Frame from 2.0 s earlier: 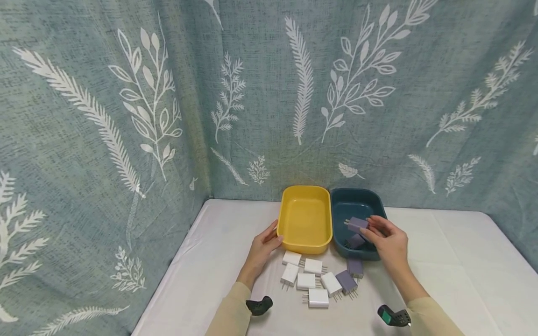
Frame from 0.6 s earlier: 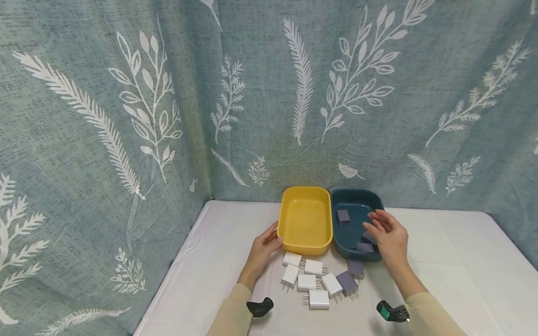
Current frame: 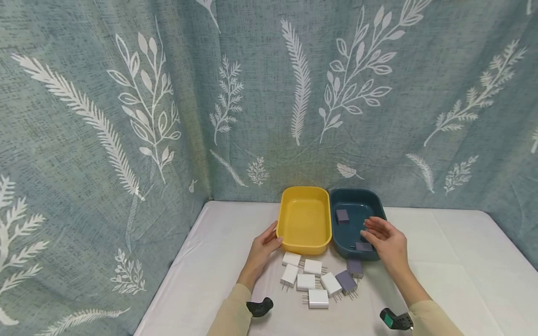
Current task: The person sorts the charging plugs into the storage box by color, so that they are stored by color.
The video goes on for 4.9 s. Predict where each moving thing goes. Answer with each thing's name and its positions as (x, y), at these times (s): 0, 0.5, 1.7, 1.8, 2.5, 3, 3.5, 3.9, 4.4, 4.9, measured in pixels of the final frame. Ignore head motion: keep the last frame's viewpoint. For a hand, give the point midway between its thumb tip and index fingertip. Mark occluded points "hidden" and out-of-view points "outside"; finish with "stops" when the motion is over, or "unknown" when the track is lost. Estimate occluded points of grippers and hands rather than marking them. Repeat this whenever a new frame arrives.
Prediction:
right hand: (351, 222) (354, 226) (356, 239) (357, 240) (355, 253) (351, 258) (349, 260) (347, 262) stops

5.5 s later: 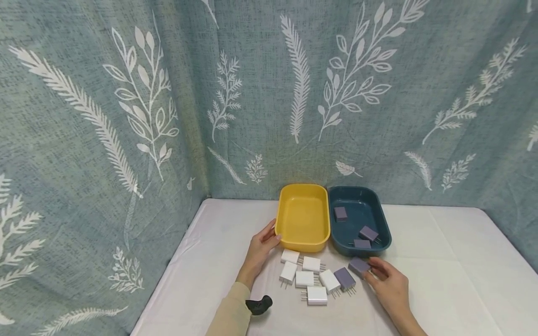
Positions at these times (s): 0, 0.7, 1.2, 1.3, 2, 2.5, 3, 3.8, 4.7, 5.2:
purple charging plug: (359, 266) (359, 266) (359, 266) (359, 266) (359, 266) (356, 264) (352, 259) (350, 246) (347, 235) (347, 231)
right hand: (353, 262) (352, 263) (352, 263) (352, 263) (352, 262) (349, 260) (346, 255) (344, 242) (341, 231) (341, 228)

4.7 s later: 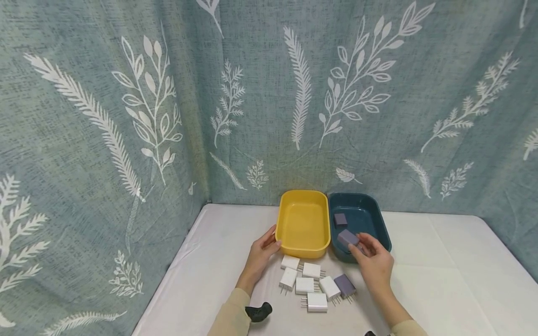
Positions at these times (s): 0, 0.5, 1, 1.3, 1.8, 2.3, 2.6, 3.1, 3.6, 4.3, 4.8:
purple charging plug: (348, 240) (348, 236) (348, 224) (354, 234) stops
right hand: (341, 237) (341, 234) (342, 225) (340, 223) (346, 227) (346, 231) (344, 234) (345, 239) (345, 245) (340, 258) (335, 265)

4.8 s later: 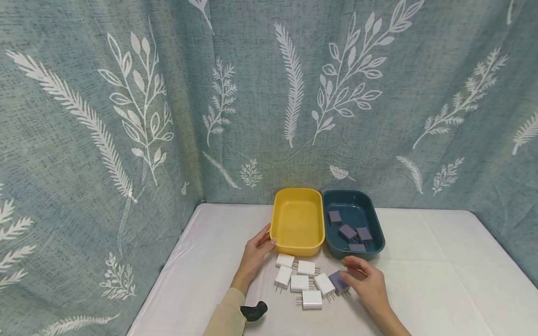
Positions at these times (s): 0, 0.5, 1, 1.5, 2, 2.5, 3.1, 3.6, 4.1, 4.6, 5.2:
purple charging plug: (339, 282) (339, 282) (338, 280) (339, 280) (340, 278) (342, 277) (342, 276) (343, 275) (344, 272) (342, 268) (342, 263)

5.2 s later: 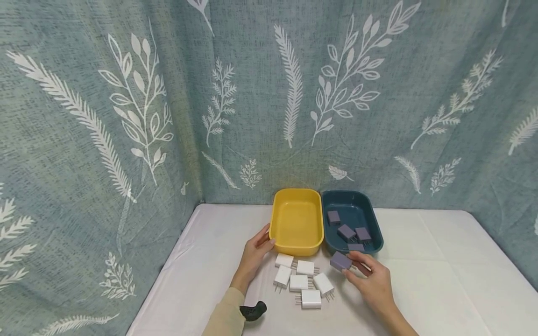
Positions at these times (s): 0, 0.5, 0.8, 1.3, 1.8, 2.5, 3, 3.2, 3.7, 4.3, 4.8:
purple charging plug: (340, 262) (342, 253) (344, 248) (343, 243) (344, 238) (343, 230) (338, 241) stops
right hand: (333, 259) (334, 250) (336, 246) (335, 241) (336, 237) (335, 229) (335, 227) (338, 228) (337, 232) (332, 236) (328, 239)

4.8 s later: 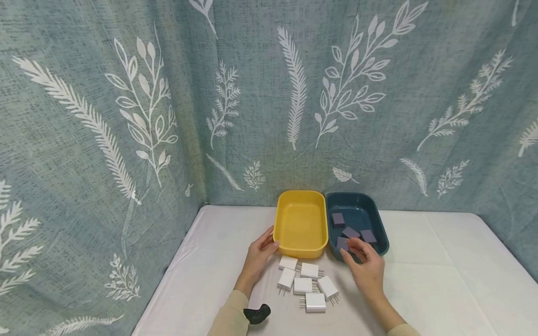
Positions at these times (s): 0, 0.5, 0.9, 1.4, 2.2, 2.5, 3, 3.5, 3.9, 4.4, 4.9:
right hand: (332, 242) (329, 246) (324, 252) (321, 257) (316, 265) (315, 267) (315, 271) (313, 275) (314, 278) (321, 276) (322, 278)

